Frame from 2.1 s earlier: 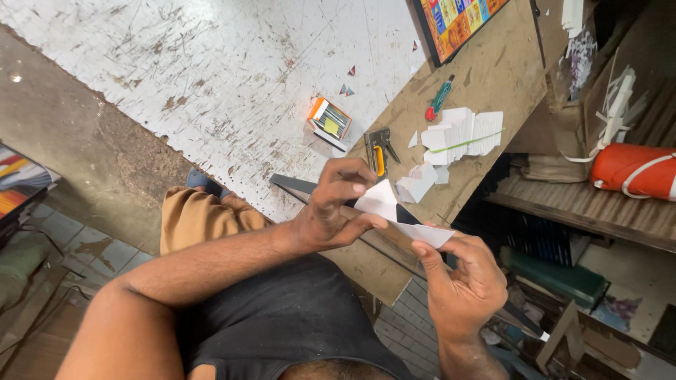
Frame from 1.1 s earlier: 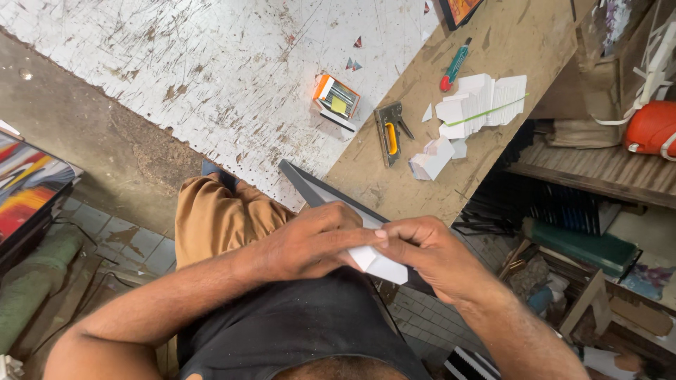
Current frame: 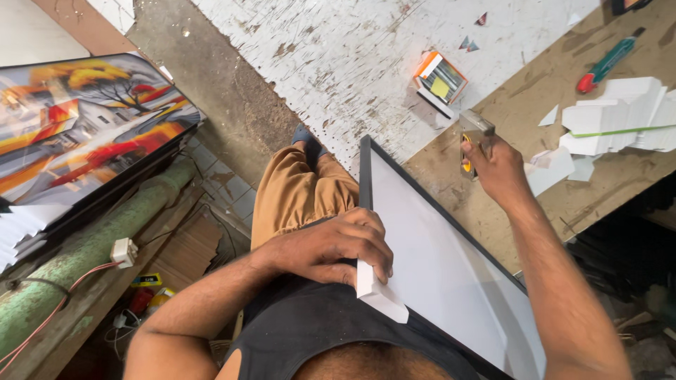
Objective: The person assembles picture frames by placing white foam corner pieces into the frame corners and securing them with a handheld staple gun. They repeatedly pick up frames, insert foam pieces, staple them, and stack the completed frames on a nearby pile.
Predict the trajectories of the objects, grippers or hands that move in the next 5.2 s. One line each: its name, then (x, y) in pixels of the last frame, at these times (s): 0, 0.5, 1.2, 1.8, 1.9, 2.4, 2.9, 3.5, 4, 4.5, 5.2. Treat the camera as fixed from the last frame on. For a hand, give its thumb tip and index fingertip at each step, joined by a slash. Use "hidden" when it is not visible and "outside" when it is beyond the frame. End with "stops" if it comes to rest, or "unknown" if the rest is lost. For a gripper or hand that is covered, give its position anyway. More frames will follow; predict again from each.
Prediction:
black-framed abstract calligraphy picture: (449, 269) (429, 241) (451, 269) (541, 286) (558, 286) outside (616, 278) (542, 200) outside outside (644, 314)
metal and yellow staple gun: (473, 142) (422, 282) (462, 151) (482, 159) stops
white corner piece: (378, 293) (379, 294) (381, 292) (442, 177) (469, 167) hidden hidden hidden hidden hidden hidden
white corner piece: hidden hidden hidden hidden hidden hidden hidden hidden (546, 164) (606, 302) (585, 324)
left hand: (360, 285)/(382, 278) (361, 288)/(381, 274) (362, 286)/(385, 278) (395, 196)/(404, 158) (389, 180)/(392, 157) outside (605, 249)/(609, 205) (512, 249)/(536, 238) (592, 341)/(622, 329) (609, 344)/(643, 334) (602, 330)/(624, 346)
right hand: (465, 143)/(473, 145) (423, 288)/(443, 309) (452, 169)/(471, 164) (537, 312)/(563, 301) (569, 303)/(597, 305) outside (466, 250)/(480, 230) (509, 234)/(510, 231) (540, 175)/(539, 172) (593, 318)/(592, 312) (554, 312)/(567, 314)

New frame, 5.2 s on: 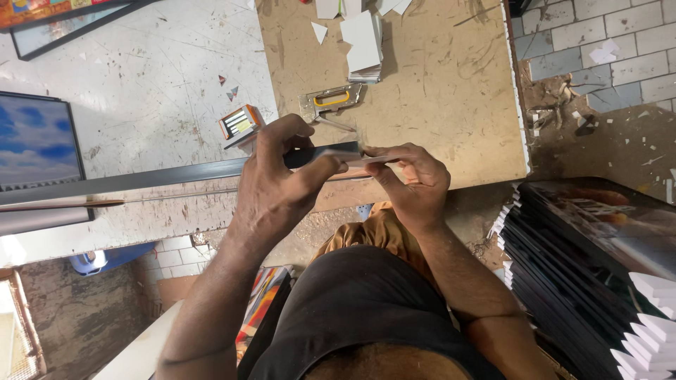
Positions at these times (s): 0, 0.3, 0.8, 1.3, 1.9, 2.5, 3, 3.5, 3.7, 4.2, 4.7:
black-framed abstract calligraphy picture: (148, 188) (149, 195) (156, 196) (154, 194) (183, 204) (177, 209) (138, 212) (97, 214) (128, 195) (108, 218) (80, 221)
metal and yellow staple gun: (334, 100) (334, 100) (334, 100) (322, 119) (387, 188) (344, 178) (344, 144) stops
white corner piece: (357, 158) (352, 166) (362, 212) (358, 221) (358, 232) (359, 232) (348, 231) (324, 214) (334, 204) (301, 232) (246, 237)
white corner piece: hidden hidden hidden hidden hidden hidden (350, 59) (368, 37) (380, 54) (328, 66) (401, 51)
left hand: (331, 160)/(331, 157) (337, 182)/(338, 163) (351, 226)/(356, 184) (347, 235)/(353, 207) (352, 243)/(348, 221) (351, 244)/(345, 223) (342, 249)/(332, 220) (242, 216)/(231, 188) (109, 198)/(79, 182) (108, 220)/(79, 213) (72, 221)/(64, 214)
right hand: (371, 168)/(379, 156) (367, 179)/(374, 156) (351, 194)/(361, 203) (325, 139)/(325, 114) (392, 179)/(387, 177) (344, 186)/(362, 166) (358, 101)/(356, 76) (392, 46)/(391, 44) (416, 66)/(414, 63) (338, 85)/(340, 80) (417, 86)/(433, 84)

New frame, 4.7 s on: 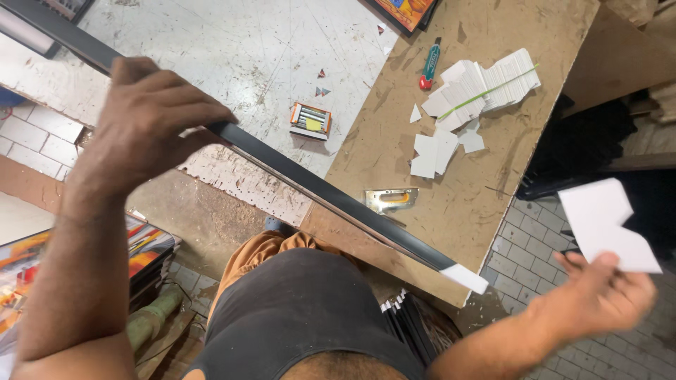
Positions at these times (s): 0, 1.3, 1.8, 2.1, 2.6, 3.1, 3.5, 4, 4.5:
black-framed abstract calligraphy picture: (238, 142) (186, 184) (167, 175) (183, 197) (221, 212) (238, 219) (232, 209) (224, 210) (255, 222)
metal and yellow staple gun: (391, 199) (391, 199) (391, 199) (391, 199) (391, 199) (387, 203) (294, 253) (282, 262) (352, 174)
white corner piece: (465, 279) (266, 244) (210, 219) hidden hidden hidden hidden hidden hidden
white corner piece: (606, 226) (227, 177) (208, 166) (220, 202) (207, 253) (205, 264) (212, 269) (209, 273) (202, 265)
left hand: (229, 136)/(230, 125) (233, 199)/(197, 149) (199, 193)/(178, 162) (190, 212)/(193, 179) (193, 253)/(214, 241) (186, 262)/(213, 256) (193, 270)/(223, 259) (191, 271)/(221, 257) (185, 259)/(211, 253)
right hand: (610, 252)/(614, 256) (245, 187)/(247, 180) (230, 187)/(234, 175) (241, 196)/(251, 195) (329, 160)/(334, 176) (383, 216)/(386, 203) (282, 235)/(299, 257) (266, 243)/(294, 268) (341, 192)/(350, 170)

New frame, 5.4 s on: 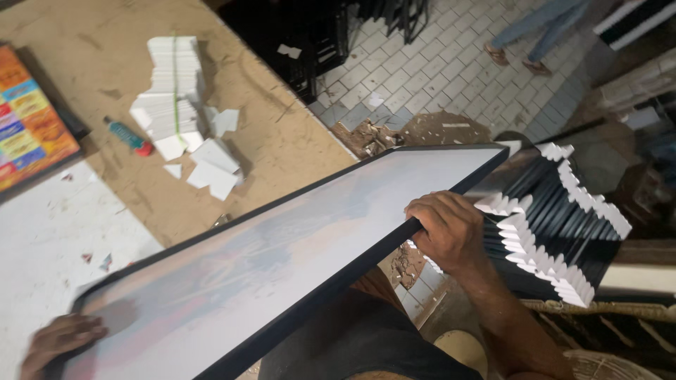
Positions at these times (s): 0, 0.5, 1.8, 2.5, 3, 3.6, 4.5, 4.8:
black-framed abstract calligraphy picture: (275, 269) (431, 137) (465, 146) (461, 166) (428, 187) stops
black-framed colorful grid picture: (30, 121) (30, 121) (30, 121) (30, 121) (30, 121) (30, 121) outside outside
metal and yellow staple gun: (168, 255) (154, 246) stops
white corner piece: (297, 326) (371, 223) hidden hidden hidden hidden hidden hidden
right hand: (406, 218)/(413, 214) (488, 214)/(464, 192) (459, 164)/(471, 165) (478, 178)/(493, 174) (406, 173)/(412, 173) (70, 170)/(77, 165) outside (96, 173)/(104, 152)

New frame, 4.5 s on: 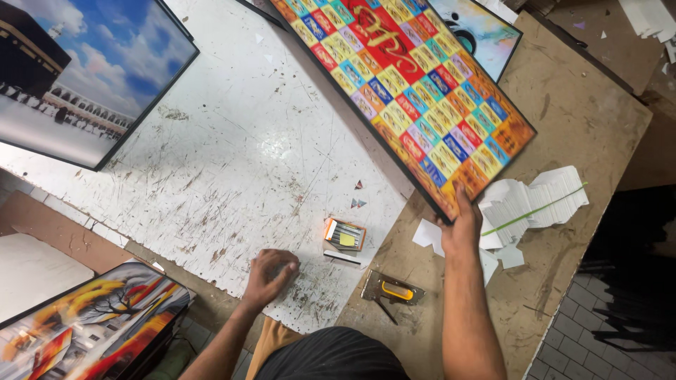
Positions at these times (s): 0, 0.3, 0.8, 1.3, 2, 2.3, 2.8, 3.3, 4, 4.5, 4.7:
black-framed colorful grid picture: (386, 53) (438, 147) (413, 230) (324, 250) (288, 282) (268, 312) (281, 336) (285, 323) (297, 327) (283, 325) (280, 340)
white corner piece: (428, 235) (428, 235) (428, 235) (428, 235) (428, 235) (428, 235) (434, 226) (487, 273) outside outside outside
left hand: (293, 265)/(294, 261) (300, 212)/(307, 200) (331, 254)/(352, 244) (274, 280)/(302, 255) outside outside/(361, 328) outside outside outside outside outside
right hand: (467, 189)/(457, 185) (553, 362)/(550, 337) outside outside outside outside (438, 243)/(450, 222) (490, 288)/(497, 284) outside outside outside

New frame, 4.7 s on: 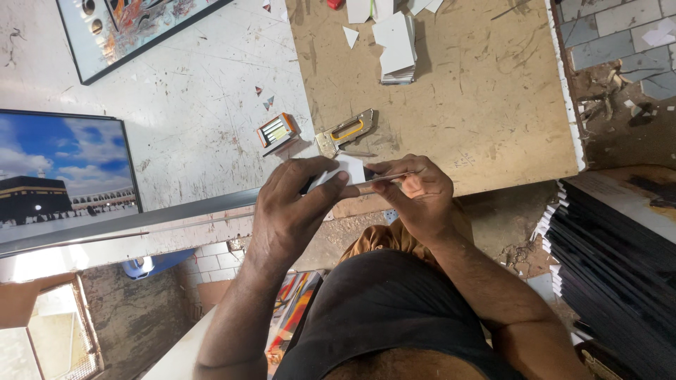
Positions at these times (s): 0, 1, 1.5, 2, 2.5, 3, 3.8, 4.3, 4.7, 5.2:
black-framed colorful grid picture: (158, 220) (170, 222) (195, 227) (214, 220) (210, 224) (210, 224) (209, 215) (175, 218) (126, 233) (172, 233)
metal and yellow staple gun: (348, 132) (341, 136) (360, 172) (391, 222) (348, 185) (397, 218) (357, 132) (345, 138) stops
white corner piece: (351, 172) (350, 224) (350, 231) (354, 235) (355, 232) (350, 233) (356, 223) (334, 216) (330, 209) hidden
white corner piece: hidden hidden hidden hidden hidden hidden (390, 48) (372, 52) (395, 30) (345, 125)
left hand: (345, 191)/(344, 177) (361, 242)/(356, 219) (367, 255)/(359, 231) (368, 256)/(357, 233) (370, 256)/(361, 234) (370, 255)/(360, 234) (373, 247)/(370, 225) (358, 242)/(350, 214) (264, 223)/(245, 203) (216, 216)/(201, 207)
right hand: (377, 186)/(386, 171) (331, 171)/(327, 144) (355, 172)/(359, 176) (400, 211)/(390, 193) (346, 195)/(359, 178) (401, 215)/(391, 196) (351, 162)/(346, 140) (384, 79)/(386, 68) (425, 31)/(425, 33) (368, 155)/(391, 135)

